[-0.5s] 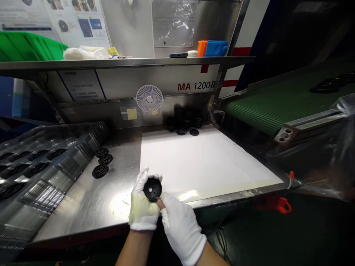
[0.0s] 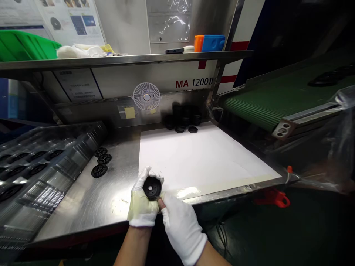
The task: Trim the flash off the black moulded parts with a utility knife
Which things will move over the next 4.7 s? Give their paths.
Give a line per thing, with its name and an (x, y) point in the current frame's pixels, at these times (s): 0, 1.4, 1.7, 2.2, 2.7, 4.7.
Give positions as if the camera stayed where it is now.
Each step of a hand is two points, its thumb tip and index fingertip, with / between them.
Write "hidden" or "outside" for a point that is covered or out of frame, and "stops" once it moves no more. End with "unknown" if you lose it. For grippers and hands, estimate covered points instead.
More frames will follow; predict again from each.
black round moulded part: (152, 188) (156, 191) (155, 187) (155, 190) (155, 192) (152, 214)
utility knife: (159, 198) (166, 195) (160, 198) (162, 200) (164, 199) hidden
left hand: (149, 171)/(149, 168) (153, 178)/(156, 168) (150, 173)/(149, 165) (152, 173)/(151, 169) (153, 175)/(155, 171) (147, 188)/(158, 190)

